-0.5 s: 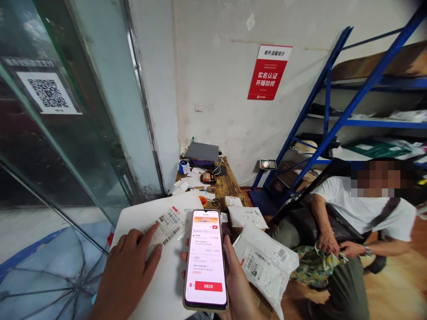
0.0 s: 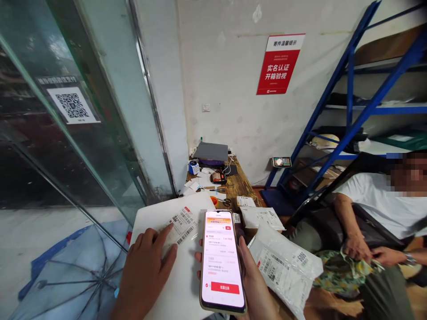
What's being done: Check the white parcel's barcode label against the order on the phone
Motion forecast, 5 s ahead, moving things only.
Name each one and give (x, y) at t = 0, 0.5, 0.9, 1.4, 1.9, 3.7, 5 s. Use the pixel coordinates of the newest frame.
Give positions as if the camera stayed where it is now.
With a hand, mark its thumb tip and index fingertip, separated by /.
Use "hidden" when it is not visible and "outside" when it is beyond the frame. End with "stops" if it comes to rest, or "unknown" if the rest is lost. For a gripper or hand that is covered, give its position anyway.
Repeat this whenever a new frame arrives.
smartphone with lit screen: (222, 260) (222, 260) (220, 260) (221, 260) (219, 258) (205, 238) (213, 252)
left hand: (171, 245)/(171, 225) (173, 246)/(177, 231) (174, 245)/(177, 230) (173, 245)/(177, 232) (174, 244)/(177, 232) (177, 241)/(174, 228) (170, 238)/(171, 224)
right hand: (239, 234)/(209, 236) (240, 232)/(209, 237) (239, 234)/(204, 241) (240, 234)/(209, 237) (239, 233)/(206, 239) (221, 216)/(196, 212) (226, 224)/(202, 228)

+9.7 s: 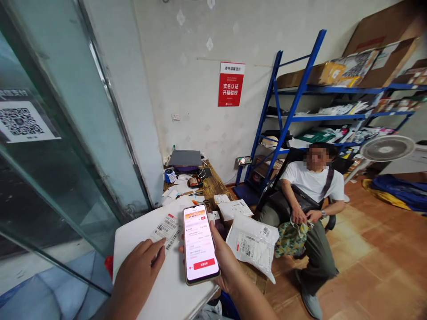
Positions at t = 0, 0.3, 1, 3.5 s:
smartphone with lit screen: (199, 243) (200, 242) (200, 242) (210, 234)
left hand: (162, 247)/(166, 240) (163, 247)/(166, 240) (163, 246)/(166, 239) (147, 295)/(128, 276)
right hand: (208, 218)/(189, 227) (208, 219)/(188, 228) (209, 219)/(188, 227) (214, 264)/(210, 216)

